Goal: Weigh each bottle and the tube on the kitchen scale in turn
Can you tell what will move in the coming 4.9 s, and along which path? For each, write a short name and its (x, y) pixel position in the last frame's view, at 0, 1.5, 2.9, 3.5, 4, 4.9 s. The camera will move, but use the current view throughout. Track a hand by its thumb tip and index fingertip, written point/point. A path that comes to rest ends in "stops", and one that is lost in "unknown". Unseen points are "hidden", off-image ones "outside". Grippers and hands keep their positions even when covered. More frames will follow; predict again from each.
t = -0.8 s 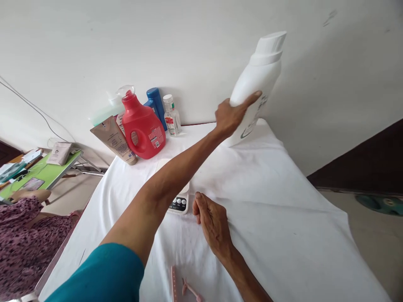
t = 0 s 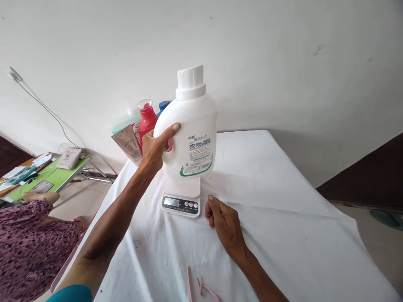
white detergent jug: (188, 134) (177, 145) (177, 145) (177, 145) (178, 144) (124, 153)
left hand: (178, 123)/(162, 138) (149, 168)/(155, 175) (150, 172)/(155, 179) (140, 160)/(150, 162) (158, 143)/(158, 156) (95, 150)/(96, 167)
right hand: (209, 196)/(210, 218) (205, 195)/(207, 217) (206, 172)/(205, 188) (209, 173)/(206, 191) stops

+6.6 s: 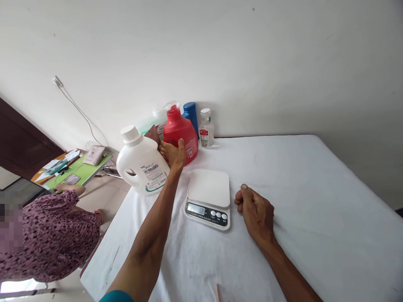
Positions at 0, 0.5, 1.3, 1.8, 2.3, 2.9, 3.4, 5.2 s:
red detergent jug: (181, 135) (185, 137) (204, 150) (205, 153) (206, 153) (206, 153) (206, 153) (223, 151)
left hand: (181, 140)/(163, 139) (185, 132)/(181, 148) (189, 144)/(179, 161) (191, 150)/(180, 166) (177, 184)/(178, 177) (173, 195)/(174, 198) (175, 196)/(175, 199) (217, 134)/(199, 151)
right hand: (242, 181)/(239, 203) (242, 181)/(239, 203) (243, 182)/(238, 202) (242, 181)/(238, 202) (241, 183)/(236, 202) (238, 182)/(236, 201) (239, 184)/(236, 202) (253, 185)/(244, 203)

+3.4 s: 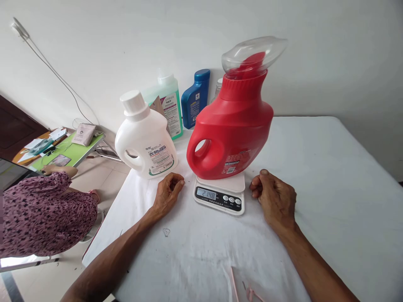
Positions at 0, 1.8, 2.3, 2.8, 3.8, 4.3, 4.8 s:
red detergent jug: (232, 130) (255, 128) (344, 81) (320, 88) (315, 85) stops
small clear bottle with white cap: (219, 87) (219, 87) (219, 87) (219, 87) (219, 101) (224, 120) (228, 147)
left hand: (183, 180)/(183, 183) (261, 102)/(225, 127) (343, 45)/(303, 89) (314, 61)/(291, 89) (231, 106)/(215, 103) (242, 123)/(225, 115) (247, 161)/(224, 147)
right hand: (261, 168)/(253, 186) (284, 169)/(264, 187) (277, 170)/(262, 189) (274, 170)/(263, 189) (268, 168)/(259, 189) (270, 166)/(258, 188) (267, 166)/(255, 188)

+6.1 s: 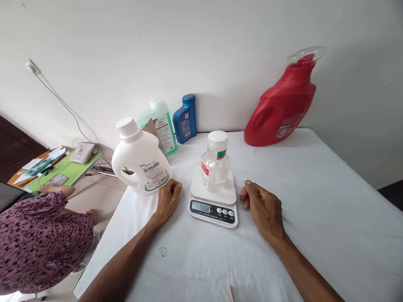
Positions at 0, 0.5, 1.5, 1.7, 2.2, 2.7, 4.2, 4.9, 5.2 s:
small clear bottle with white cap: (215, 162) (215, 162) (215, 162) (215, 162) (214, 163) (223, 134) (242, 110) stops
blue plastic bottle: (185, 120) (185, 120) (185, 120) (185, 120) (185, 120) (185, 120) (190, 120) (207, 149) (209, 157)
left hand: (180, 183)/(178, 192) (180, 184)/(178, 192) (181, 184)/(179, 192) (181, 184)/(179, 193) (230, 190)/(207, 159) (238, 151)/(218, 141) (193, 118)/(184, 117) (210, 146)/(198, 136) (214, 157)/(200, 148)
right hand: (245, 180)/(243, 198) (245, 182)/(243, 199) (244, 180)/(243, 199) (245, 180)/(243, 199) (249, 179)/(245, 199) (256, 179)/(248, 200) (251, 180)/(248, 200) (255, 178)/(248, 198) (254, 178)/(246, 198)

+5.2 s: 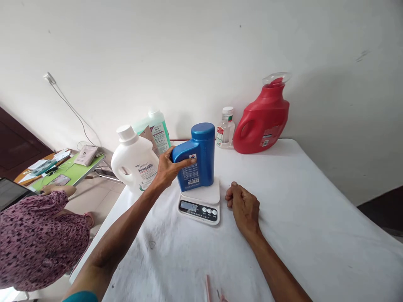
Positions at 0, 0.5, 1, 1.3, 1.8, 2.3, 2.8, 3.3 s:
left hand: (197, 159)/(188, 152) (193, 161)/(186, 149) (172, 177)/(174, 186) (174, 178)/(176, 187) (175, 178)/(177, 187) (175, 178)/(177, 188) (175, 179)/(177, 188) (175, 179)/(174, 176)

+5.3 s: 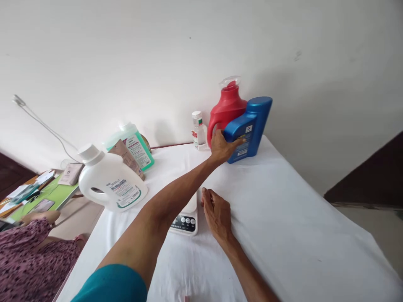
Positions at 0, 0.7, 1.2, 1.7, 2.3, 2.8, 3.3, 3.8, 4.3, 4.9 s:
white detergent jug: (111, 181) (111, 181) (112, 180) (117, 162) (162, 157) (161, 158) (159, 162) stops
left hand: (248, 139)/(231, 132) (94, 191)/(70, 187) (97, 180)/(94, 193) (89, 164)/(92, 181) (144, 157)/(136, 169) (142, 160)/(138, 172) unknown

